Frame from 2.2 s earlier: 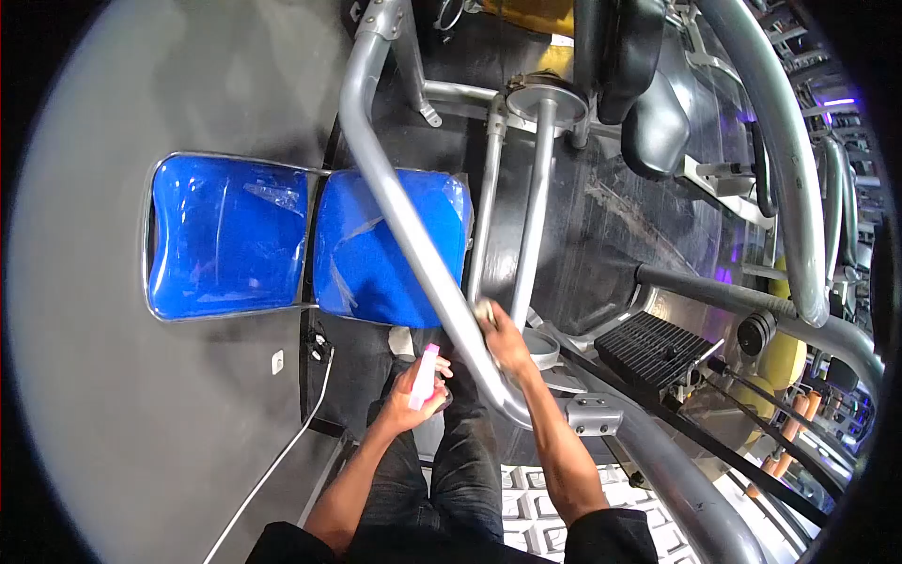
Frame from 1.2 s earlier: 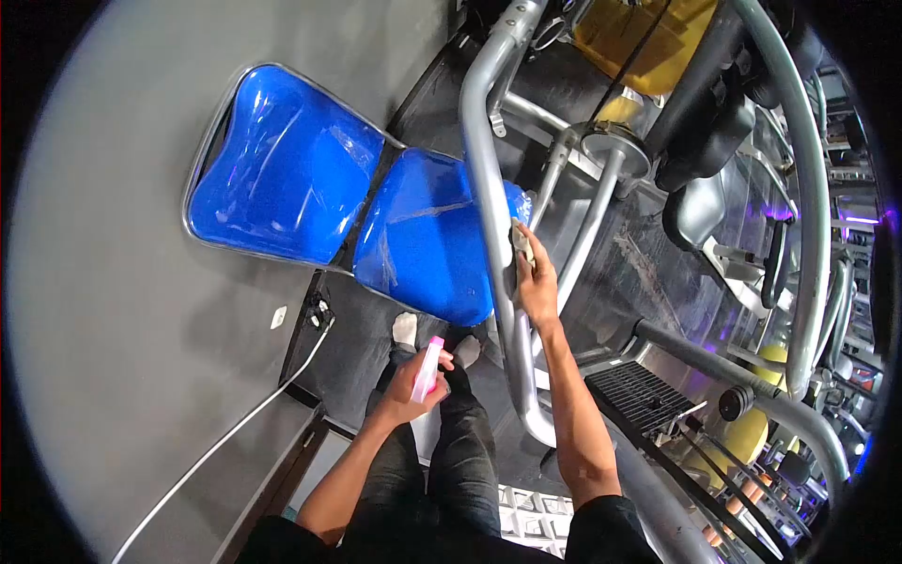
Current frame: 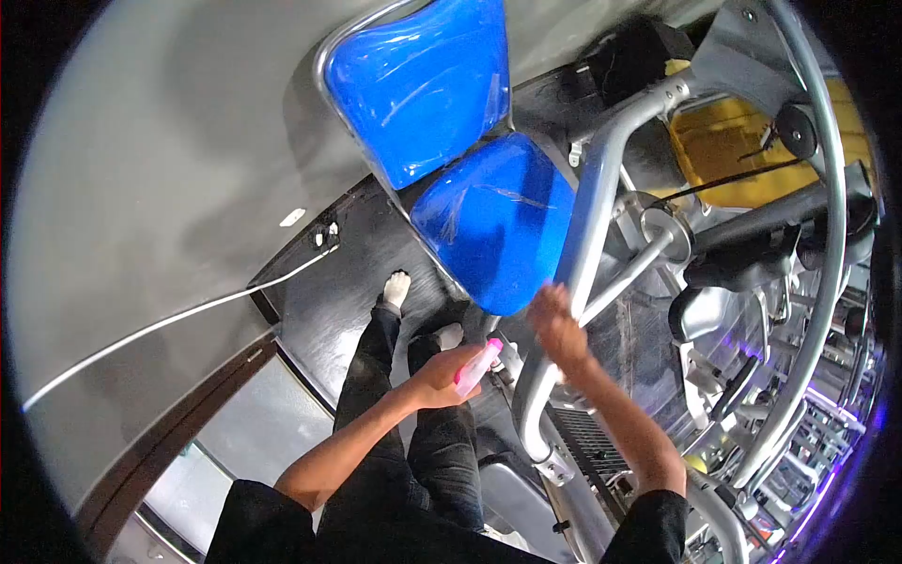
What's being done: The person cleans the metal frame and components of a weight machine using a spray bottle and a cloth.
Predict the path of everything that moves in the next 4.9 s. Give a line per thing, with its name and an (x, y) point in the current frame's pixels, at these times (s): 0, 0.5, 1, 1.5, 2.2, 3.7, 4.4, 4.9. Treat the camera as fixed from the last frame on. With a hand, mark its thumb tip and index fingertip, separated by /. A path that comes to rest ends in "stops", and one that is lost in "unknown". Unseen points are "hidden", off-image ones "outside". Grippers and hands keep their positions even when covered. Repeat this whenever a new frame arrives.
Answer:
spray bottle with pink nozzle: (478, 369) (478, 398) (457, 382) (453, 387) (467, 386) (464, 384) (471, 361) (482, 376)
beige cleaning cloth: (552, 296) (559, 288) (562, 360) (558, 387) (554, 376) (565, 329) (556, 275) (570, 306)
left hand: (475, 383)/(489, 359) (470, 411)/(489, 387) (456, 398)/(467, 365) (451, 404)/(460, 374) (466, 401)/(473, 373) (461, 401)/(474, 361) (487, 367)/(497, 338) (497, 389)/(509, 366)
right hand: (538, 328)/(531, 307) (550, 309)/(542, 301) (522, 381)/(523, 376) (517, 406)/(517, 406) (515, 403)/(513, 396) (534, 366)/(529, 364) (562, 305)/(545, 283) (563, 338)/(569, 304)

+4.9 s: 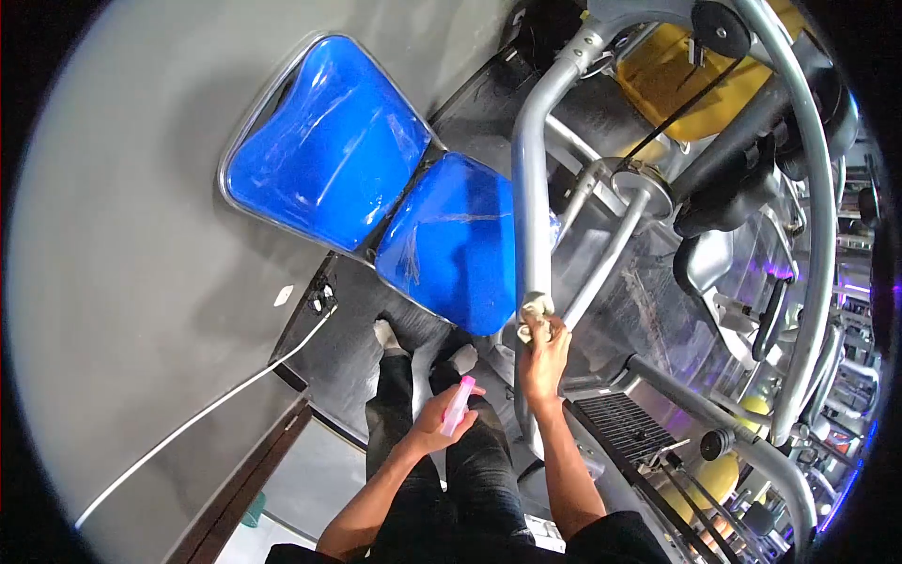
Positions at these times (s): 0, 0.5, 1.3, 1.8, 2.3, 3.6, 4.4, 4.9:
spray bottle with pink nozzle: (457, 407) (466, 384) (454, 264) (458, 204) (500, 161) (441, 203) (443, 210) (419, 230)
beige cleaning cloth: (534, 314) (542, 279) (537, 175) (530, 119) (560, 229) (557, 65) (539, 148) (538, 219)
left hand: (475, 416)/(480, 392) (487, 390)/(487, 362) (478, 290)/(471, 242) (477, 220)/(476, 195) (507, 169)/(505, 161) (453, 212)/(464, 196) (453, 217)/(460, 201) (428, 235)/(433, 217)
right hand: (537, 347)/(530, 314) (541, 304)/(549, 276) (536, 189)/(544, 174) (526, 127)/(539, 113) (561, 234)/(571, 226) (555, 69)/(563, 58) (513, 175)/(512, 170) (506, 261)/(508, 259)

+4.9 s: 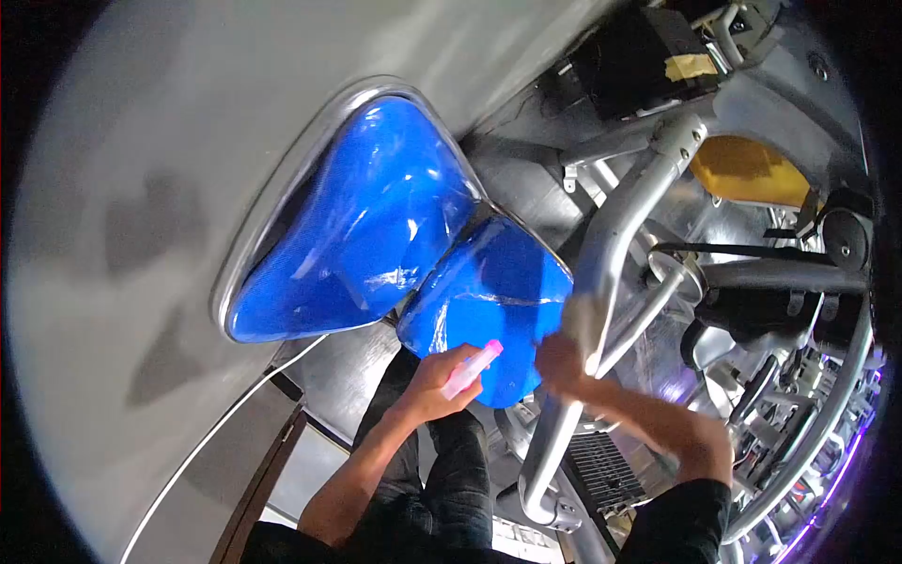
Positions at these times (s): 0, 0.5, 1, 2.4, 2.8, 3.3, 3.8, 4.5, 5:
spray bottle with pink nozzle: (471, 371) (474, 394) (467, 405) (526, 548) outside outside outside outside outside
beige cleaning cloth: (581, 321) (654, 149) (580, 288) (575, 531) (503, 557) outside outside outside outside
left hand: (479, 378)/(488, 359) (477, 399)/(490, 378) (472, 411)/(490, 394) (520, 552)/(534, 551) outside outside outside outside outside
right hand: (539, 362)/(541, 355) (617, 167)/(621, 162) (549, 310)/(556, 291) (560, 532)/(570, 526) outside/(517, 557) outside unknown

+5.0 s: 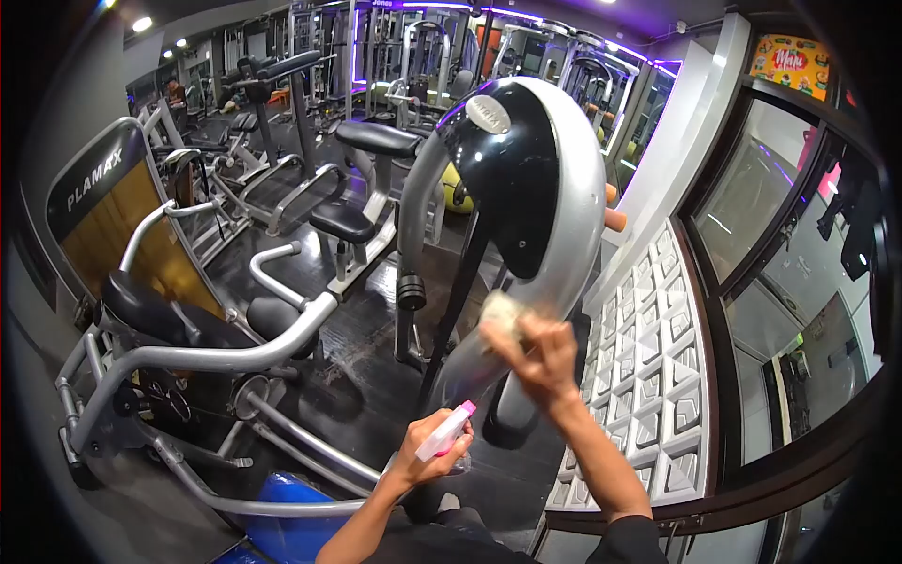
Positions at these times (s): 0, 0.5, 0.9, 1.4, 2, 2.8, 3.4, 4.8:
spray bottle with pink nozzle: (445, 434) (412, 457) (398, 465) (388, 469) (357, 490) (379, 490) (421, 478) (390, 487)
beige cleaning cloth: (503, 317) (474, 325) (450, 347) (480, 388) (473, 402) (531, 307) (564, 239) (581, 303)
left hand: (468, 437)/(467, 429) (429, 459)/(431, 449) (415, 469)/(418, 457) (404, 474)/(406, 460) (372, 494)/(371, 480) (397, 494)/(399, 483) (442, 486)/(445, 476) (410, 494)/(412, 482)
right hand: (511, 341)/(488, 327) (489, 349)/(465, 321) (460, 368)/(449, 342) (437, 394)/(434, 373) (425, 398)/(427, 390) (542, 328)/(521, 311) (571, 260)/(562, 238) (587, 276)/(582, 266)

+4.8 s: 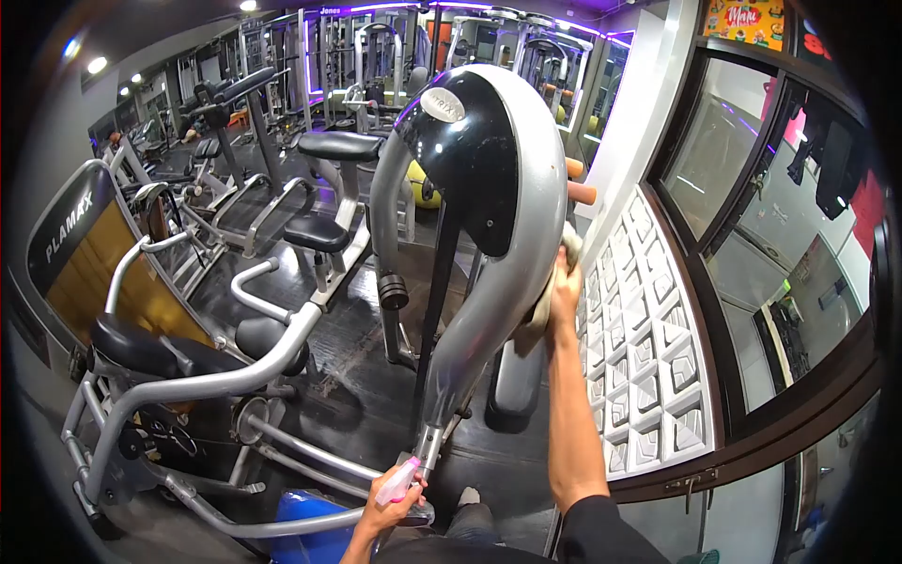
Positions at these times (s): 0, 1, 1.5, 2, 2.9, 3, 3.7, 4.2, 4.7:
spray bottle with pink nozzle: (399, 484) (387, 492) (364, 503) (355, 499) (369, 526) (372, 523) (403, 514) (422, 505) (479, 482)
beige cleaning cloth: (558, 275) (441, 327) (462, 394) (499, 354) (458, 410) (454, 409) (417, 430) (457, 456) (502, 332)
left hand: (421, 488)/(420, 475) (406, 491)/(405, 481) (380, 500)/(377, 485) (369, 499)/(367, 492) (380, 522)/(375, 513) (384, 521)/(378, 511) (415, 519)/(416, 505) (437, 509)/(437, 497) (496, 476)/(495, 462)
right hand: (560, 247)/(554, 239) (436, 362)/(427, 336) (421, 398)/(420, 382) (449, 341)/(436, 319) (426, 419)/(425, 410) (432, 422)/(428, 411) (428, 446)/(412, 436) (469, 441)/(468, 428) (494, 354)/(502, 327)

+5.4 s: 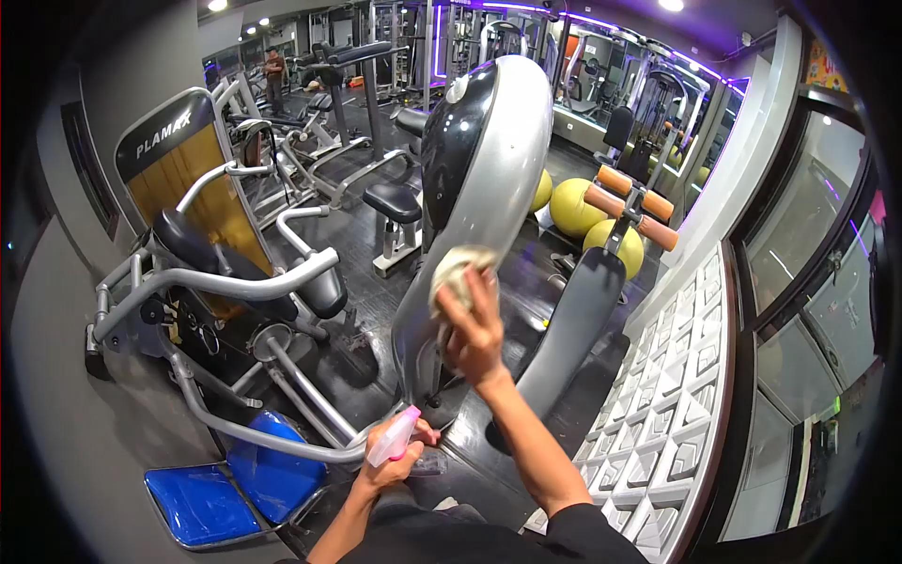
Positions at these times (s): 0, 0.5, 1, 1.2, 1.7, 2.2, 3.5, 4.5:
spray bottle with pink nozzle: (395, 440) (421, 410) (452, 356) (516, 339) (578, 300) (556, 238) (603, 263) (594, 268)
beige cleaning cloth: (459, 281) (437, 363) (432, 318) (473, 313) (493, 326) (468, 306) (466, 266) (547, 155)
left hand: (420, 445)/(424, 426) (450, 420)/(456, 404) (492, 364)/(469, 324) (556, 379)/(507, 300) (512, 342)/(505, 323) (477, 314)/(433, 311) (503, 282)/(510, 269) (542, 176)/(559, 161)
right hand: (459, 307)/(444, 285) (448, 397)/(444, 360) (452, 426)/(489, 351) (488, 395)/(532, 323) (564, 331)/(553, 288) (531, 251)/(535, 237) (581, 267)/(579, 253) (572, 277)/(569, 262)

